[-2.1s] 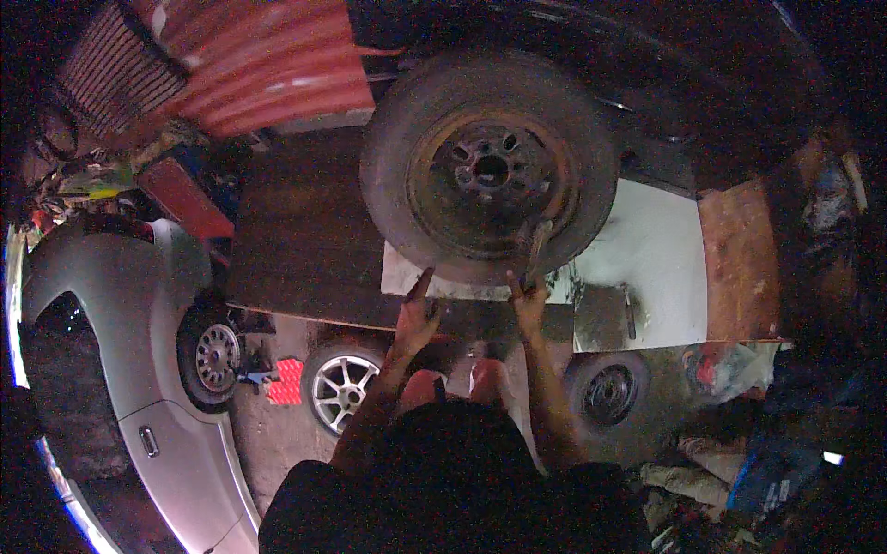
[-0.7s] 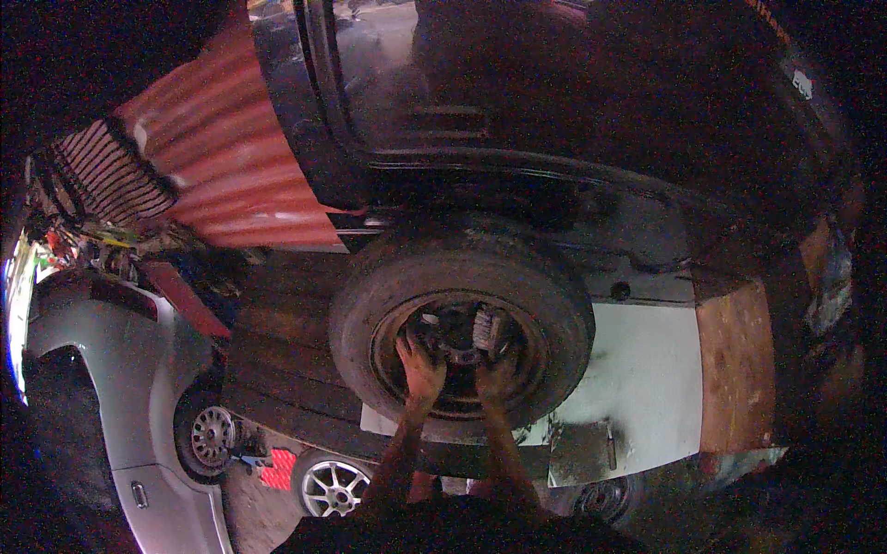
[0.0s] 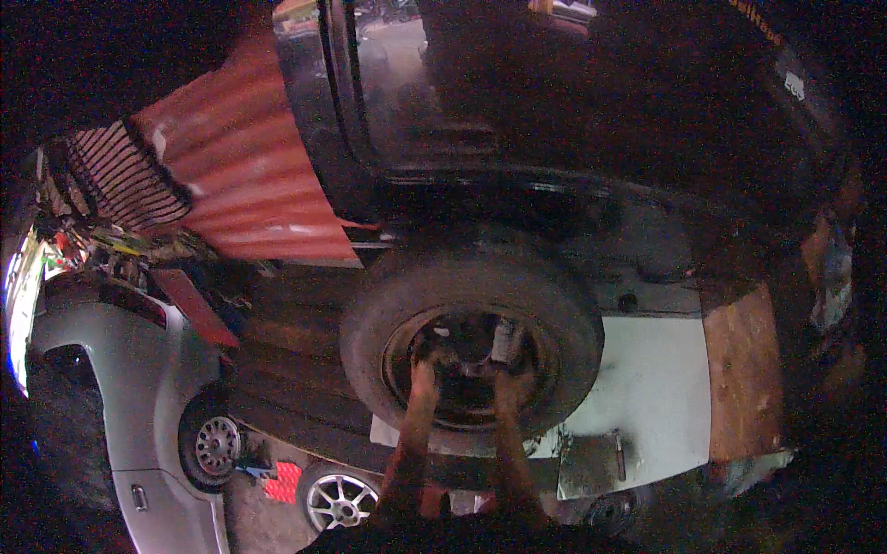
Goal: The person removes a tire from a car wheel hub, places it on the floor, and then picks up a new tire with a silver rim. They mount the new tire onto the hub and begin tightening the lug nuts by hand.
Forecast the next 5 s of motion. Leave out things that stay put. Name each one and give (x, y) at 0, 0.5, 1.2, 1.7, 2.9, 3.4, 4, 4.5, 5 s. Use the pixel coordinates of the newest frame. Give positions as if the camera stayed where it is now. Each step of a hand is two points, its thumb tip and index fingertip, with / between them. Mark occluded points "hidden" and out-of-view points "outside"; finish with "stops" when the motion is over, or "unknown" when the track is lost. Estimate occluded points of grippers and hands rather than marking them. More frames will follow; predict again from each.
black tire on rusty steel rim: (471, 330) (469, 320) (468, 309) (473, 311) (470, 293) (488, 274) (489, 266) (485, 264) (479, 262)
wire brush: (506, 346) (501, 328) (503, 383) (568, 280) (582, 332) (592, 341) (574, 232) (420, 337) (509, 278)
left hand: (431, 349)/(434, 341) (432, 341)/(420, 325) (455, 415)/(444, 389) (402, 376)/(369, 343) (416, 348)/(376, 315) (453, 349)/(415, 315) (408, 341)/(374, 311) (358, 320)/(343, 308) (375, 282)/(377, 271)
right hand: (494, 362)/(515, 353) (496, 350)/(514, 344) (501, 407)/(508, 394) (525, 306)/(550, 292) (584, 325)/(581, 314) (598, 343)/(589, 337) (561, 258)/(582, 242) (445, 341)/(431, 329) (491, 302)/(494, 285)

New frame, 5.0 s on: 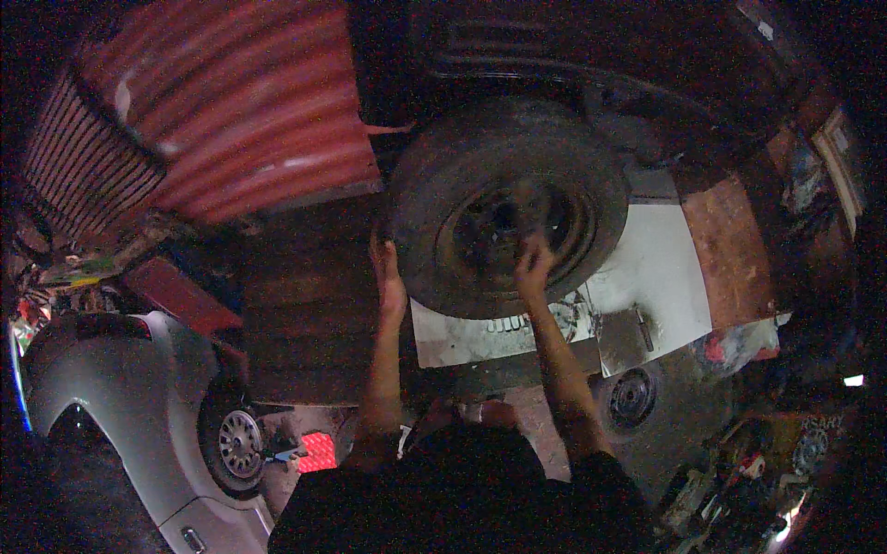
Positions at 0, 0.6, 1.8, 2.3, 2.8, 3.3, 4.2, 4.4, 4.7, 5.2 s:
black tire on rusty steel rim: (506, 211) (509, 206) (515, 204) (516, 202) (510, 200) (505, 202) (513, 200) (501, 199) (509, 199) (522, 202)
wire brush: (529, 224) (547, 207) (508, 230) (506, 316) (601, 249) (562, 260) (543, 291) (538, 282) (526, 294) (517, 298)
left hand: (388, 243)/(375, 228) (407, 244)/(377, 231) (425, 283)/(393, 261) (431, 287)/(409, 262) (458, 303)/(437, 269) (456, 310)/(431, 279) (469, 304)/(439, 276) (454, 299)/(425, 275) (457, 298)/(436, 269) (456, 300)/(439, 268)
right hand: (512, 251)/(514, 232) (531, 234)/(534, 224) (506, 265)/(497, 260) (518, 339)/(522, 332) (606, 273)/(612, 268) (558, 285)/(561, 282) (547, 304)/(539, 310) (541, 301)/(531, 310) (529, 313)/(521, 318) (514, 316)/(504, 319)

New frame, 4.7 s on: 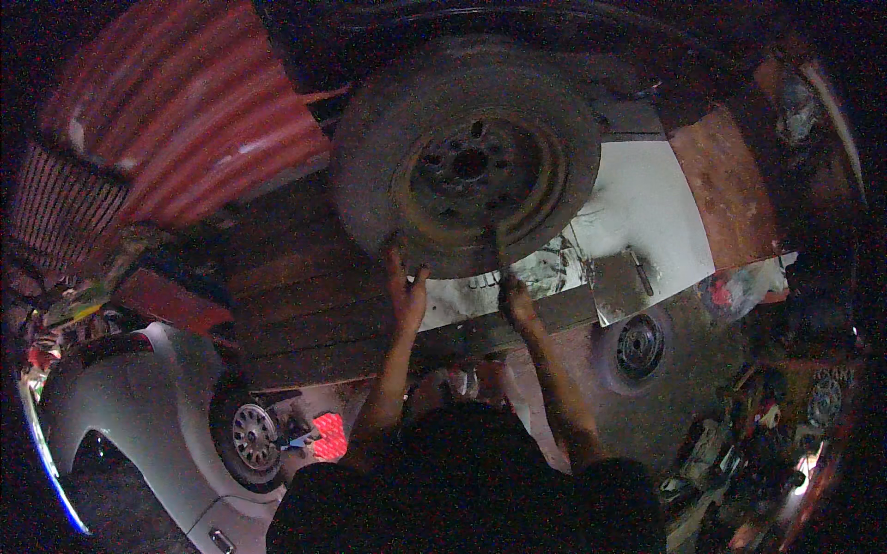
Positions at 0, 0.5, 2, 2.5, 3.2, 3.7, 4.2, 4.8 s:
wire brush: (503, 258) (494, 263) (494, 260) (473, 265) (488, 264) (450, 246) (554, 210) (525, 233)
left hand: (423, 268)/(398, 240) (423, 270)/(403, 239) (428, 276)/(415, 238) (427, 283)/(407, 247) (434, 287)/(413, 249) (429, 290)/(410, 252) (425, 296)/(413, 259) (431, 293)/(417, 256)
right hand: (508, 278)/(501, 283) (492, 282)/(482, 287) (498, 293)/(501, 290) (498, 301)/(499, 294) (509, 296)/(514, 284) (473, 265)/(467, 277) (565, 243)/(570, 235) (533, 253)/(538, 243)

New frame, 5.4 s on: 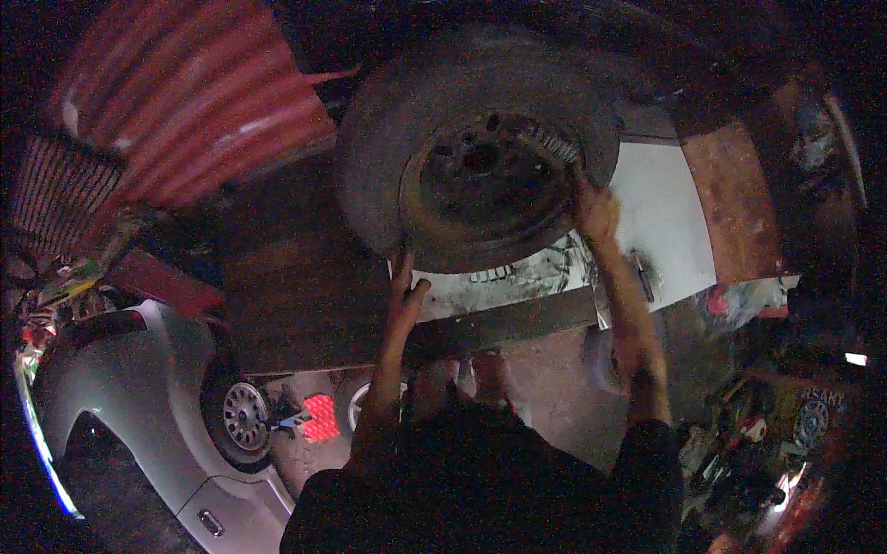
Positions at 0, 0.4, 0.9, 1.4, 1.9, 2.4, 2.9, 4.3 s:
black tire on rusty steel rim: (478, 151) (486, 161) (483, 158) (475, 169) stops
wire brush: (553, 152) (489, 229) (533, 219) (487, 235) (485, 231) (469, 241) (449, 245) (450, 261)
left hand: (426, 287)/(411, 248) (432, 292)/(417, 248) (428, 293)/(416, 251) (448, 306)/(425, 272) (481, 341)/(453, 309) (475, 350)/(450, 323) (462, 351)/(440, 328) (447, 365)/(429, 344)
right hand: (565, 208)/(566, 190) (492, 257)/(489, 254) (543, 244)/(545, 231) (513, 245)/(513, 229) (503, 254)/(503, 242) (485, 253)/(482, 243) (476, 259)/(475, 250) (470, 267)/(466, 246)

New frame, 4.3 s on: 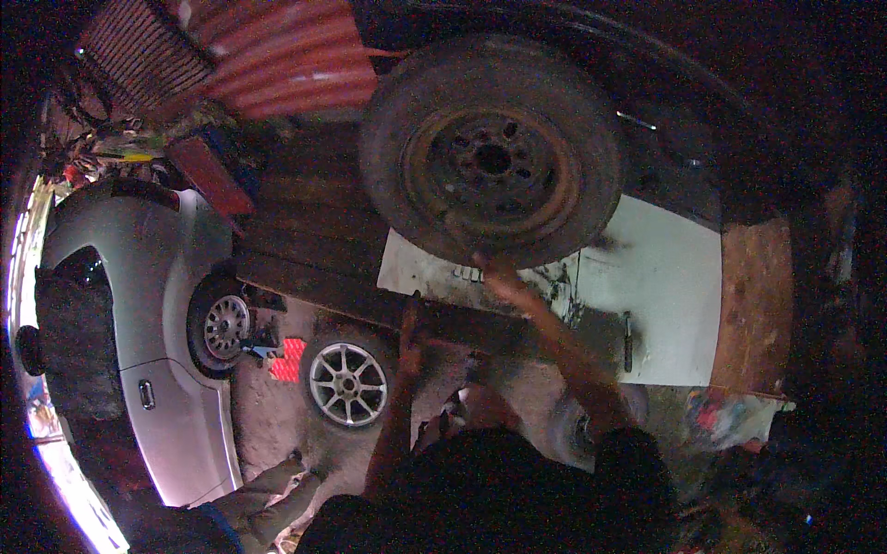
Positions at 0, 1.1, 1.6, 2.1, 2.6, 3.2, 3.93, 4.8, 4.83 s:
wire brush: (466, 242) (541, 232) (446, 237) (546, 293) (546, 347) (608, 339) (625, 337) stops
left hand: (426, 338)/(419, 311) (418, 326)/(411, 284) (385, 282)/(389, 246) (399, 282)/(413, 255) (446, 305)/(465, 281) (527, 336)/(529, 313) (535, 331)/(535, 308) (458, 206)/(454, 167) (456, 194)/(452, 154)
right hand: (484, 256)/(489, 238) (531, 259)/(535, 255) (455, 257)/(440, 275) (530, 314)/(523, 318) (527, 368)/(525, 364) (605, 359)/(610, 359) (606, 329)/(615, 316) (528, 187)/(552, 160) (531, 172)/(559, 142)

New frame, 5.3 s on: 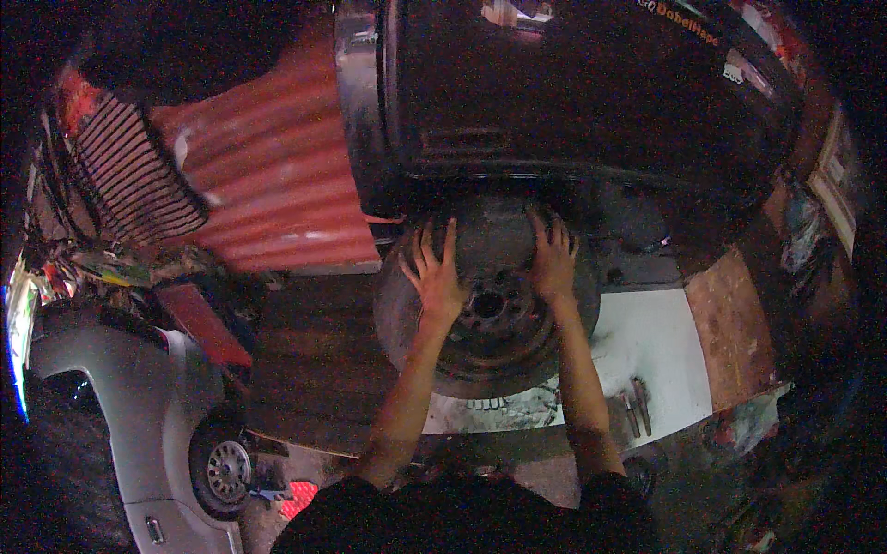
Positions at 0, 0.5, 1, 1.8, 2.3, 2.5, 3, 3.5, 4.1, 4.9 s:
black tire on rusty steel rim: (486, 295) (487, 295) (501, 327) (512, 402) (512, 454) (502, 478) (493, 485) (482, 429) (468, 385) (473, 391)
left hand: (460, 280)/(450, 223) (465, 277)/(444, 227) (470, 328)/(447, 286) (474, 438)/(439, 417) (436, 501)/(381, 478) (413, 524)/(377, 498) (407, 538)/(402, 509) (398, 494)/(389, 473) (443, 438)/(424, 425) (456, 410)/(428, 396)
right hand: (516, 269)/(536, 209) (516, 276)/(532, 212) (534, 327)/(573, 273) (621, 395)/(636, 364) (647, 430)/(659, 408) (637, 453)/(628, 428) (608, 496)/(583, 472) (591, 448)/(569, 428) (546, 432)/(556, 418) (506, 384)/(520, 360)

